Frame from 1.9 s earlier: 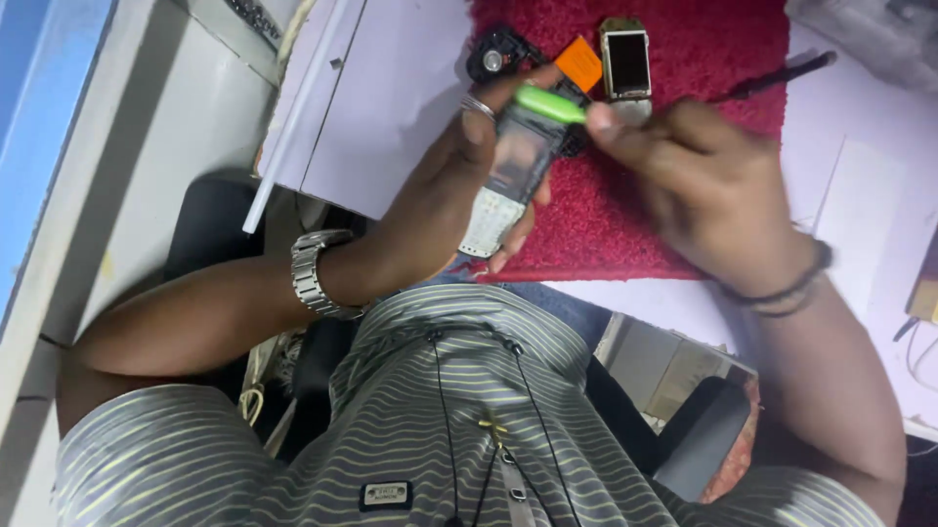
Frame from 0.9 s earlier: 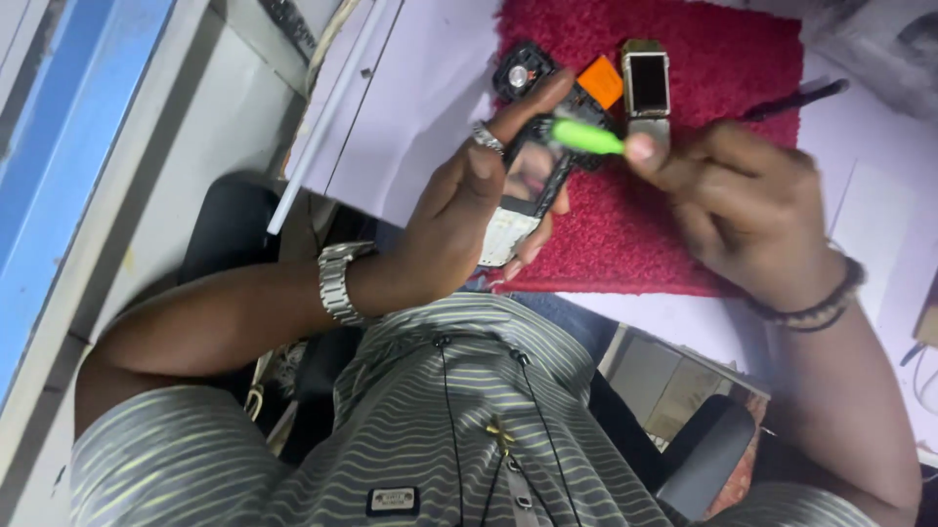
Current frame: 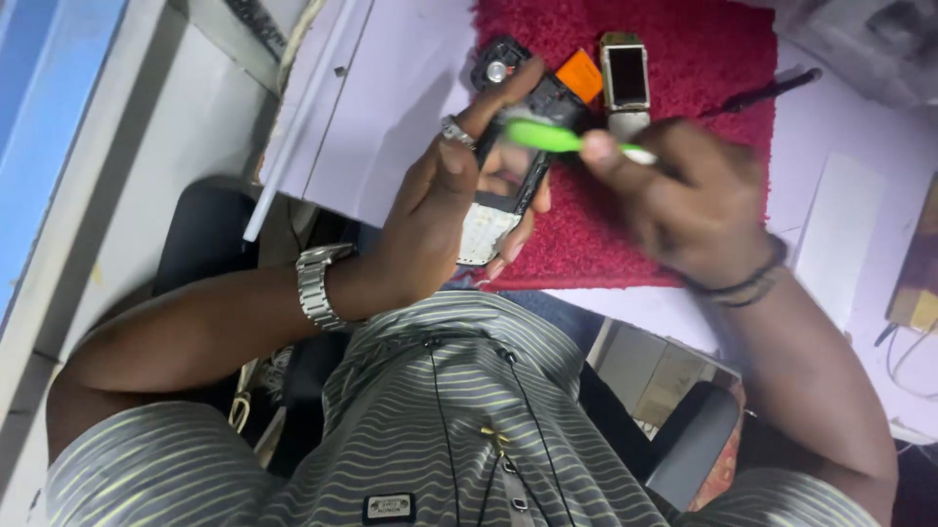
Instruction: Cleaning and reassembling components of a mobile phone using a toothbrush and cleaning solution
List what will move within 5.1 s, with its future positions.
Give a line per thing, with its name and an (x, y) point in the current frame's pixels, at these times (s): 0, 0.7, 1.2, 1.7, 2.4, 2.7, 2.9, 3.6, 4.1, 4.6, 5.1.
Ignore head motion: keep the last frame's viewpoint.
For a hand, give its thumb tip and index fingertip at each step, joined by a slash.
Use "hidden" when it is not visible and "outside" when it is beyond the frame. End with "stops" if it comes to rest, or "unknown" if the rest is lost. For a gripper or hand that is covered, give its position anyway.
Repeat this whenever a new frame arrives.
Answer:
black phone front housing with white keypad: (503, 193) (495, 176) (510, 196) (514, 196) (520, 202) (512, 202) (518, 243) (542, 261) (534, 249) (544, 260) (542, 258)
green toothbrush: (598, 146) (634, 157) (590, 163) (599, 158) (616, 169) (605, 163) (599, 210) (616, 242) (638, 247) (616, 228) (625, 234)
left hand: (458, 157)/(540, 68) (450, 148)/(528, 51) (471, 165)/(557, 83) (482, 162)/(564, 85) (487, 178)/(567, 121) (477, 174)/(566, 115) (475, 225)/(577, 140) (553, 228)/(629, 189) (533, 208)/(614, 167) (550, 219)/(625, 178) (553, 215)/(628, 176)
right hand: (623, 165)/(590, 143) (667, 158)/(631, 152) (613, 174)/(586, 157) (617, 174)/(593, 156) (638, 177)/(613, 163) (629, 171)/(599, 158) (627, 220)/(603, 208) (649, 272)/(615, 247) (669, 286)/(639, 252) (646, 265)/(613, 232) (654, 275)/(624, 239)

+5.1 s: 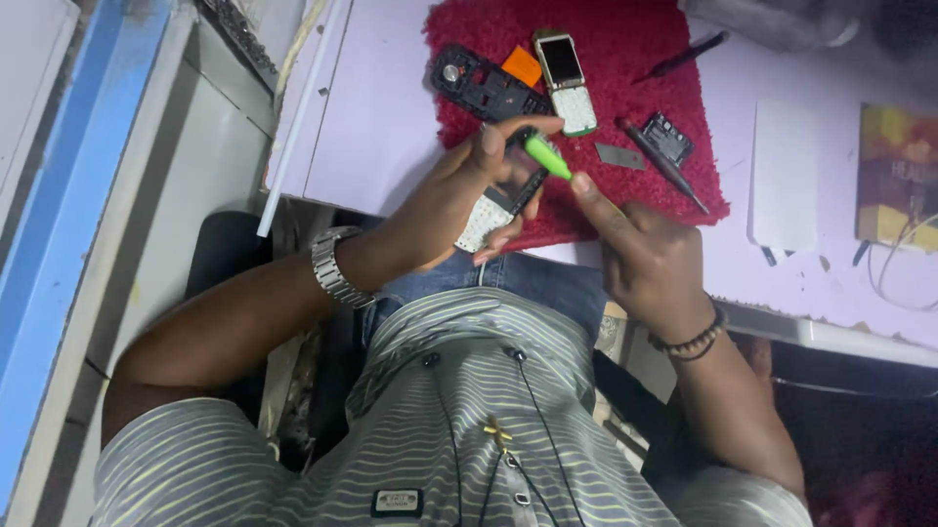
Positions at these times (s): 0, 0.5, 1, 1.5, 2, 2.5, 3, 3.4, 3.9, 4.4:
black phone front housing with white keypad: (503, 195) (517, 217) (525, 249) (534, 282) (501, 185) (502, 184) (501, 170) (506, 175) (513, 186) (507, 187)
green toothbrush: (583, 186) (634, 148) (592, 174) (613, 164) (586, 191) (577, 181) (664, 166) (626, 211) (608, 214) (605, 214)
left hand: (495, 138)/(565, 124) (498, 162)/(569, 135) (527, 397)/(641, 412) (537, 250)/(594, 241) (491, 137)/(552, 113) (490, 135)/(549, 114) (481, 124)/(543, 105) (493, 136)/(547, 109) (495, 153)/(553, 128) (491, 153)/(555, 128)
right hand: (618, 221)/(580, 187) (638, 187)/(638, 144) (622, 208)/(594, 173) (631, 201)/(622, 164) (615, 220)/(587, 187) (611, 211)/(575, 178) (681, 194)/(663, 167) (654, 234)/(626, 200) (634, 240)/(611, 206) (642, 243)/(606, 206)

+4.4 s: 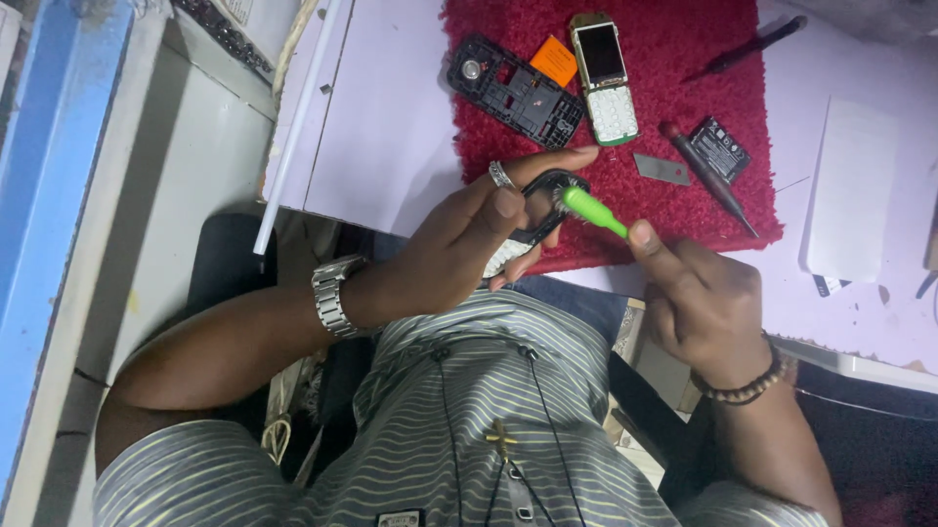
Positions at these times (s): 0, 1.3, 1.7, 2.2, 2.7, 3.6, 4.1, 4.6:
black phone front housing with white keypad: (531, 227) (524, 230) (529, 232) (579, 268) (577, 261) (522, 214) (514, 209) (521, 195)
green toothbrush: (639, 237) (624, 246) (618, 243) (649, 262) (641, 243) (685, 212) (741, 180) (678, 118)
left hand: (513, 199)/(591, 153) (502, 209)/(577, 166) (510, 217)/(585, 168) (564, 306)/(600, 209) (601, 275)/(586, 203) (474, 164)/(593, 151) (459, 133)/(560, 180) (511, 158)/(569, 118)
right hand: (678, 271)/(642, 232) (651, 269)/(626, 243) (636, 265)/(617, 237) (684, 249)/(663, 239) (640, 255)/(638, 237) (705, 233)/(700, 205) (863, 190)/(771, 200) outside/(729, 54)

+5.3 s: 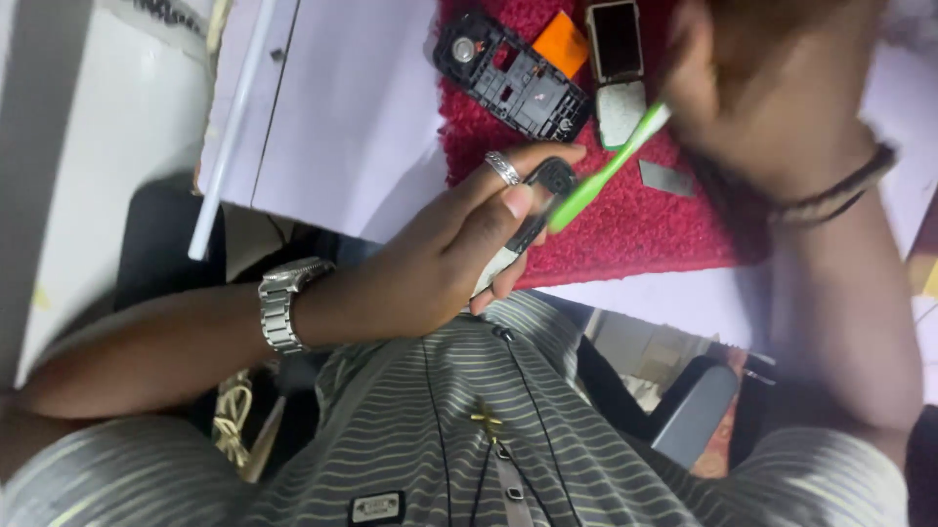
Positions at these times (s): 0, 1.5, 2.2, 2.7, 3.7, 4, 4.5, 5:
black phone front housing with white keypad: (526, 227) (535, 212) (544, 214) (529, 210) (468, 185) (447, 189) (435, 191) (396, 160)
green toothbrush: (645, 129) (638, 183) (639, 174) (648, 173) (773, 65) (635, 159) (608, 173) (581, 147)
left hand: (528, 196)/(580, 158) (524, 233)/(575, 172) (527, 225)/(579, 179) (519, 203)/(579, 164) (438, 158)/(514, 93) (407, 170)/(479, 94) (401, 188)/(461, 103) (356, 140)/(421, 52)
right hand: (680, 15)/(722, 86) (701, 84)/(735, 128) (696, 73)/(735, 119) (711, 66)/(768, 132) (750, 39)/(783, 84) (616, 207)/(695, 128) (627, 181)/(644, 165) (584, 160)/(616, 158)

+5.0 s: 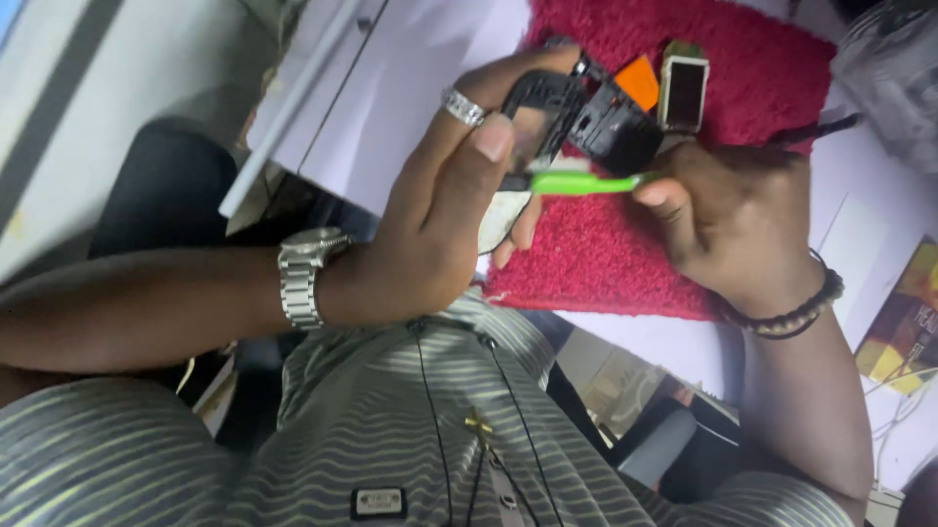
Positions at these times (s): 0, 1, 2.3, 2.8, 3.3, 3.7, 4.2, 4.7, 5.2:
black phone front housing with white keypad: (522, 161) (535, 165) (541, 165) (569, 179) (558, 177) (566, 185) (552, 191) stops
green toothbrush: (639, 183) (734, 150) (705, 150) (831, 149) outside (862, 208) (839, 195) (828, 198) (826, 190)
clear plastic bottle: (894, 95) (894, 95) (894, 95) (910, 111) (925, 125) (839, 146) (795, 135) (786, 141) (805, 128)
left hand: (502, 135)/(566, 67) (514, 128)/(573, 62) (530, 136)/(582, 70) (582, 140)/(602, 84) (562, 125)/(600, 76) (565, 125)/(593, 102) (559, 121)/(573, 154) (567, 131)/(570, 163) (565, 132)/(584, 142)
right hand: (646, 196)/(664, 200) (753, 151)/(721, 134) (677, 133)/(684, 113) unknown

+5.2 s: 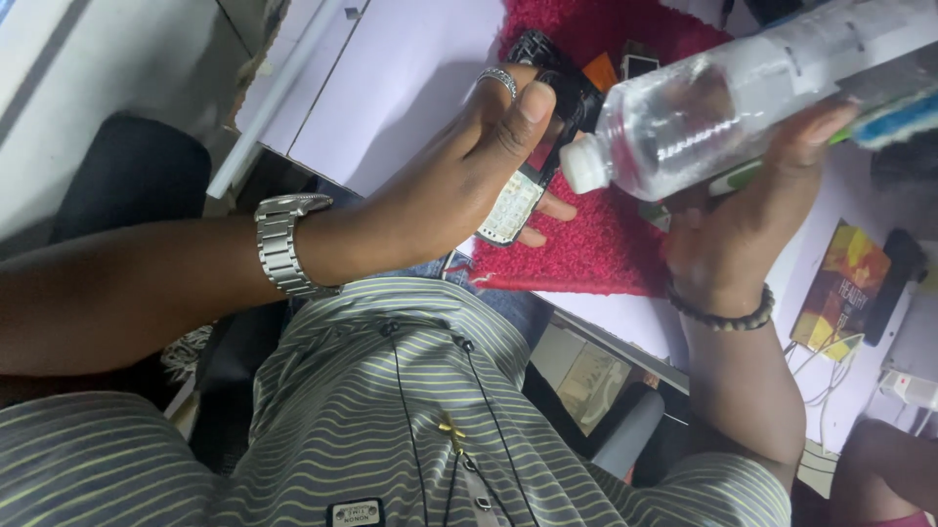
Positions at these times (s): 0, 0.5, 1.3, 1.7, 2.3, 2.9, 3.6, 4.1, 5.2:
black phone front housing with white keypad: (533, 164) (536, 153) (526, 153) (529, 146) (510, 118) (516, 124) (540, 147) (558, 178) (548, 174)
green toothbrush: (769, 164) (845, 126) (849, 143) (709, 144) (611, 140) (627, 128) (709, 140) (634, 167) (609, 168)
clear plastic bottle: (755, 97) (895, 52) (821, 139) (871, 113) stops
left hand: (540, 99)/(553, 119) (545, 89)/(556, 108) (531, 146)/(548, 83) (532, 171)/(549, 72) (533, 148)/(527, 57) (531, 149)/(531, 42) (531, 176)/(555, 61) (535, 198)/(589, 98) (535, 208)/(578, 97)
right hand: (851, 117)/(781, 56) (801, 86)/outside (866, 169)/(882, 94) (667, 144)/(709, 88) (639, 140)/(607, 138) (625, 139)/(606, 145) (749, 111)/(696, 119) (611, 183)/(624, 175) (618, 155)/(610, 182)

